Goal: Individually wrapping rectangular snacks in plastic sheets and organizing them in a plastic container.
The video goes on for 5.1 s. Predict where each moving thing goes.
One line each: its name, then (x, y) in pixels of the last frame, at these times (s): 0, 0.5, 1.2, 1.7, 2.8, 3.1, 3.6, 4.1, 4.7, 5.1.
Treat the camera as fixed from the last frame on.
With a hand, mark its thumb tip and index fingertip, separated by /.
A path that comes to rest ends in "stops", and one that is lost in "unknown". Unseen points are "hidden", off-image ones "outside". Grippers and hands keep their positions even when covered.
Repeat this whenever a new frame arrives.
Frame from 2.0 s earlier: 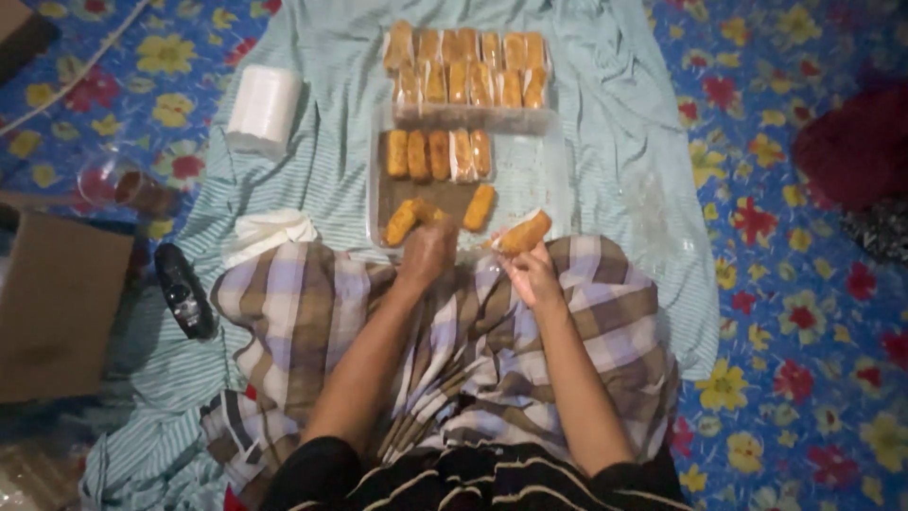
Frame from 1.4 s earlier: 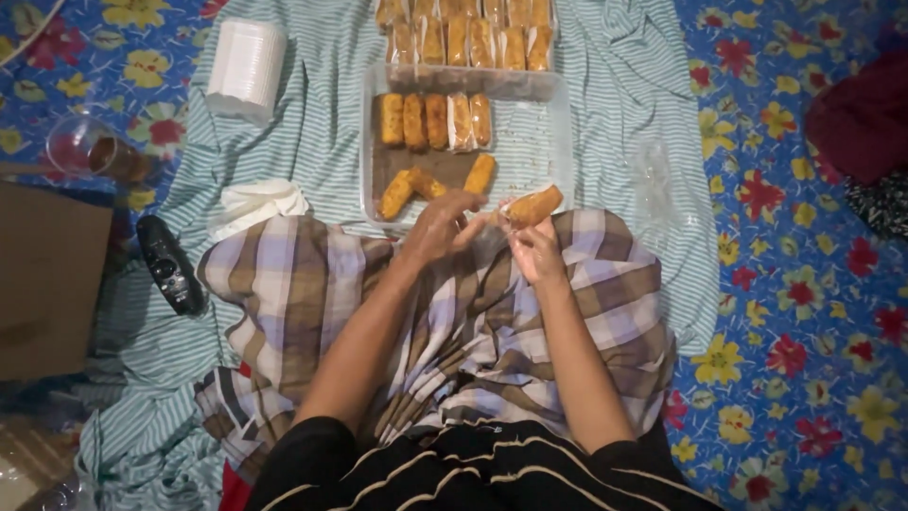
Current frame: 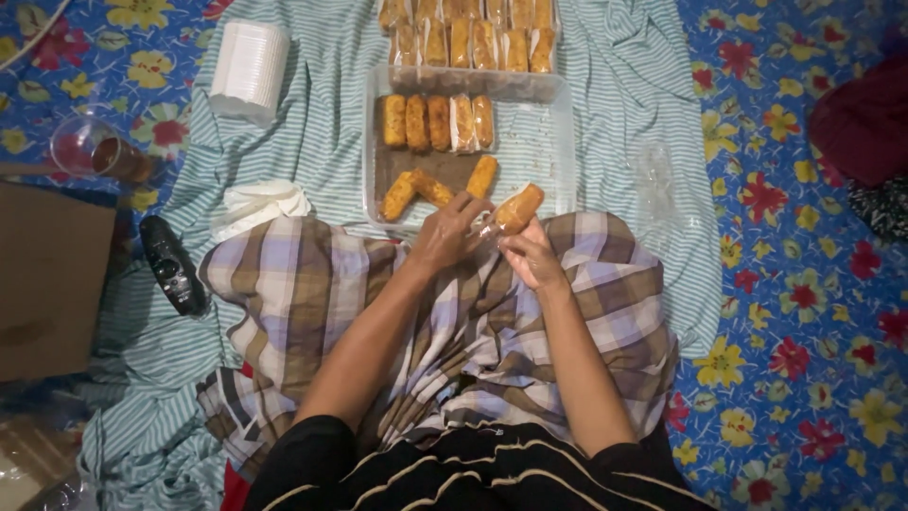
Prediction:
left hand: (488, 229)/(491, 208) (487, 222)/(490, 217) (497, 223)/(485, 221) (500, 232)/(495, 210) (501, 224)/(504, 219) (500, 226)/(505, 222) (494, 228)/(501, 226) (495, 229)/(495, 220) (494, 224)/(495, 219) (498, 226)/(496, 211)
right hand: (500, 244)/(513, 205) (506, 234)/(520, 199) (504, 222)/(524, 197) (503, 225)/(525, 198) (496, 225)/(519, 197) (501, 229)/(522, 202) (503, 225)/(526, 202) (501, 225)/(527, 197) (498, 220)/(525, 188) (499, 224)/(521, 197)

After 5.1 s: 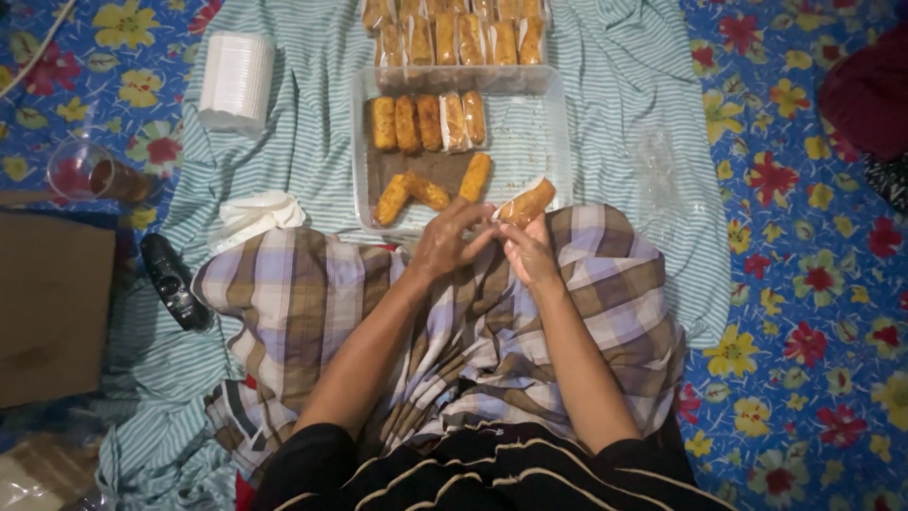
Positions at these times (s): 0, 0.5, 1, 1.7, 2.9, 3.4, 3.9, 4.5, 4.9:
left hand: (493, 230)/(491, 215) (490, 230)/(490, 223) (492, 234)/(488, 234) (499, 235)/(502, 234) (493, 233)/(491, 227) (488, 232)/(482, 235) (495, 236)/(489, 237) (492, 243)/(487, 245) (493, 247)/(482, 244)

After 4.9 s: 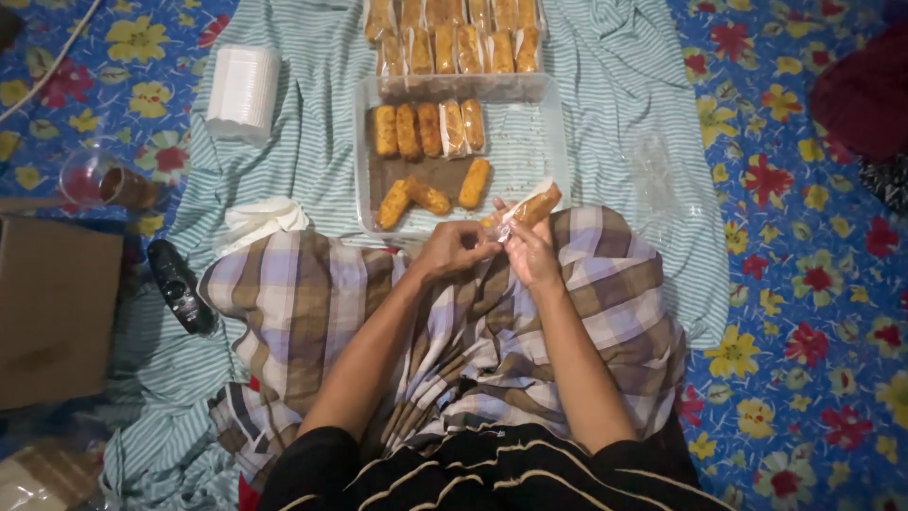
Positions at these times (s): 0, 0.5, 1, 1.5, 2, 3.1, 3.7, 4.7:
golden breaded snack on white tray in clear plastic wrapper: (532, 206) (523, 203) (517, 208) (513, 210) (503, 211) (490, 222) (493, 224) (498, 226)
left hand: (495, 250)/(484, 247) (494, 239)/(494, 233) (495, 246)/(494, 237) (488, 225)/(477, 232) (485, 214)/(475, 228) (474, 216)/(463, 215) (466, 220)/(454, 207) (454, 241)/(452, 224)
right hand: (503, 216)/(520, 186) (495, 227)/(516, 190) (516, 206)/(507, 199) (512, 212)/(502, 203) (499, 219)/(492, 210) (484, 234)/(480, 213) (486, 234)/(484, 217) (490, 234)/(489, 220)

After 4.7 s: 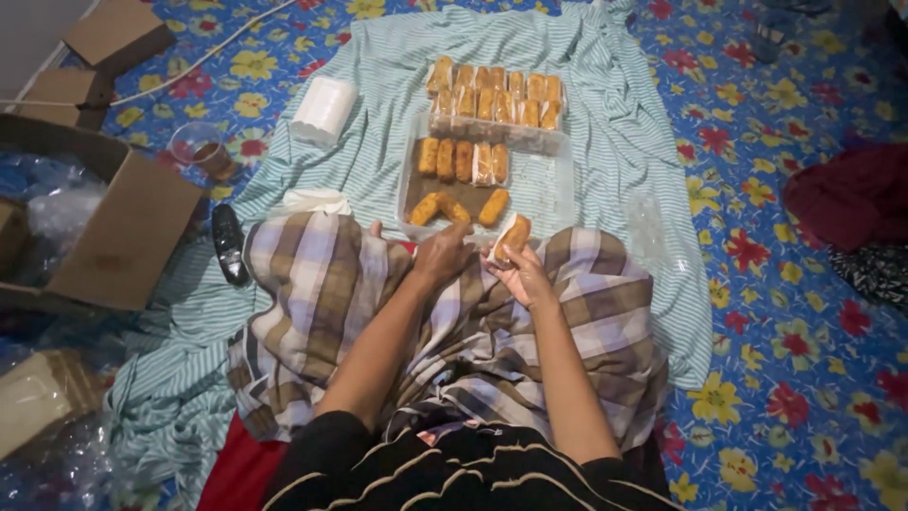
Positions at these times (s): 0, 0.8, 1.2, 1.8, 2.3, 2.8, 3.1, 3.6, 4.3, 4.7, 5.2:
golden breaded snack on white tray in clear plastic wrapper: (511, 240) (518, 237) (535, 246) (529, 252) (529, 252) (531, 257) (531, 254) (517, 252) (513, 236) (518, 231) (515, 241)
left hand: (471, 248)/(472, 233) (450, 257)/(443, 242) (450, 250)/(445, 240) (478, 258)/(464, 270) (463, 272)/(452, 264) (332, 240)/(329, 246) (290, 199)/(294, 208) (330, 194)/(323, 189) (488, 243)/(488, 244) (489, 242)/(487, 237) (496, 257)/(493, 252)
right hand: (503, 245)/(503, 235) (511, 243)/(512, 229) (529, 254)/(528, 243) (525, 256)/(523, 250) (525, 258)/(524, 250) (525, 262)/(525, 254) (527, 259)/(527, 251) (512, 260)/(511, 250) (520, 239)/(514, 230) (530, 232)/(511, 229) (518, 243)/(512, 234)

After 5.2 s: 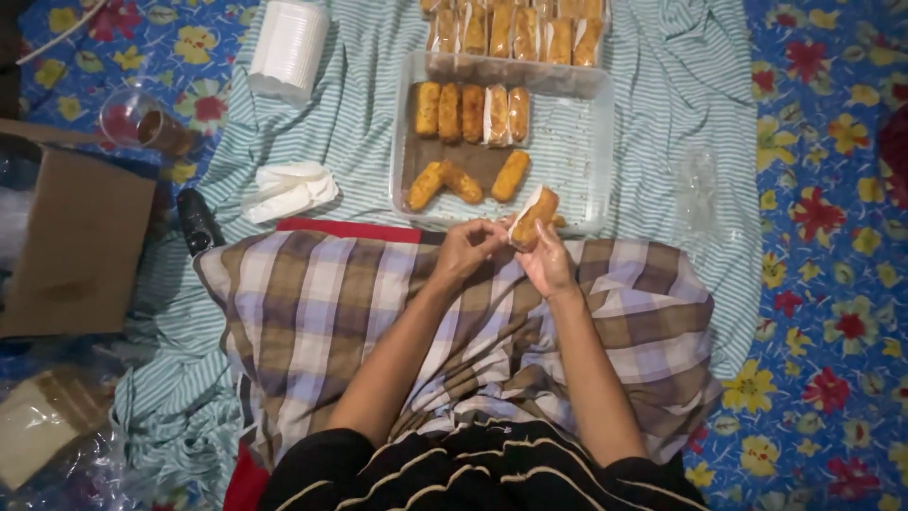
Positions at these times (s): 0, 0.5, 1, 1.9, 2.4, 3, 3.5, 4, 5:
golden breaded snack on white tray in clear plastic wrapper: (533, 217) (520, 227) (517, 230) (512, 232) (509, 238) (506, 248) stops
left hand: (511, 239)/(507, 231) (504, 235)/(508, 222) (503, 231)/(499, 228) (504, 234)/(499, 232) (494, 226)/(497, 211) (481, 236)/(492, 221) (476, 241)/(502, 222) (477, 240)/(502, 219) (477, 236)/(498, 214)
right hand: (538, 220)/(530, 205) (522, 234)/(520, 213) (526, 230)/(521, 221) (519, 233)/(517, 212) (504, 249)/(509, 219) (493, 257)/(495, 237) (493, 267)/(492, 256) stops

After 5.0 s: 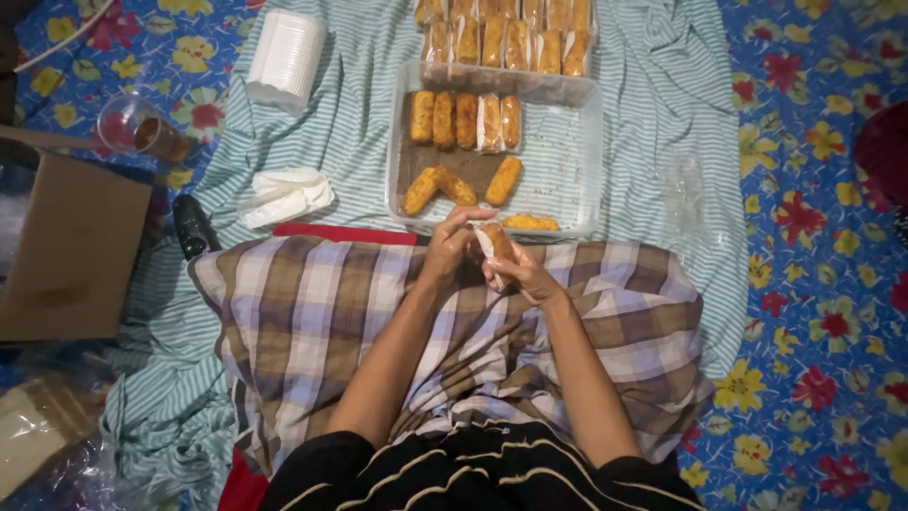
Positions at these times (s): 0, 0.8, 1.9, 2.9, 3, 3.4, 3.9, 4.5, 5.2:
left hand: (471, 236)/(491, 214) (472, 214)/(475, 212) (497, 228)/(482, 202) (486, 218)/(482, 199) (480, 216)/(483, 201) (480, 213)/(482, 209) (497, 230)/(482, 203) (474, 213)/(474, 204) (481, 214)/(483, 210)
right hand: (487, 261)/(486, 251) (484, 273)/(489, 248) (474, 281)/(483, 234) (483, 270)/(494, 227) stops

